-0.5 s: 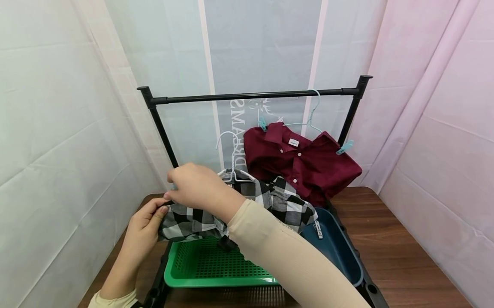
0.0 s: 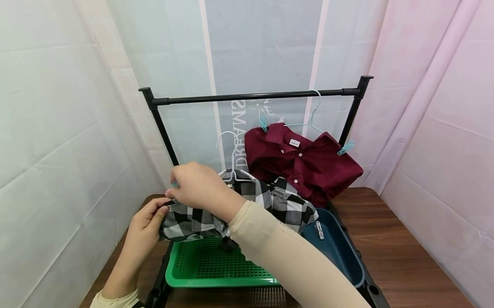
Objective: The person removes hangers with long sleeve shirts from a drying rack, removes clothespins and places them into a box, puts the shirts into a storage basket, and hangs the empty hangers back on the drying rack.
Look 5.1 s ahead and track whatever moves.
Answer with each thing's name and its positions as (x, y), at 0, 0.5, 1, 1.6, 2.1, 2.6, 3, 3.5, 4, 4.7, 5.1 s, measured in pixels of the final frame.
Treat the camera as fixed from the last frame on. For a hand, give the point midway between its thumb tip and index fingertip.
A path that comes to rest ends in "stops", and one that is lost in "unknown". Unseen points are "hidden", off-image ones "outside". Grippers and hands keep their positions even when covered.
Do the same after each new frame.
black and white plaid shirt: (216, 222) (216, 221) (218, 220) (214, 225) (224, 213) (231, 211) (234, 211) (236, 211) stops
white hanger: (233, 174) (232, 172) (233, 172) (234, 162) (233, 166) (234, 174) (234, 173) (234, 173) (233, 173) (233, 173) (240, 180)
light blue clothespin: (174, 185) (173, 179) (172, 173) (187, 182) (233, 185) (276, 203) (304, 215) (331, 213) (335, 209) (331, 264) (331, 264)
right hand: (171, 192) (167, 184) (166, 179) (181, 188) (229, 192) (278, 207) (309, 216) (340, 213) (343, 207) (344, 208) (339, 208)

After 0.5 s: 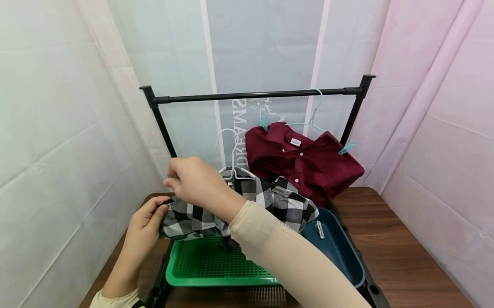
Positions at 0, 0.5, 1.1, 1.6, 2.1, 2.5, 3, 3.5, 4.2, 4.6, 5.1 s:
black and white plaid shirt: (216, 220) (218, 219) (214, 224) (224, 213) (231, 210) (235, 211) (237, 211) (237, 211) (238, 211) stops
white hanger: (233, 171) (234, 171) (234, 162) (233, 165) (234, 173) (235, 173) (234, 173) (234, 172) (233, 173) (240, 179) (243, 182)
light blue clothespin: (174, 178) (173, 172) (187, 181) (234, 184) (278, 203) (305, 215) (332, 213) (337, 209) (332, 264) stops
right hand: (167, 183) (166, 178) (182, 188) (230, 192) (279, 207) (310, 217) (341, 213) (344, 207) (345, 208) (340, 208) (322, 216)

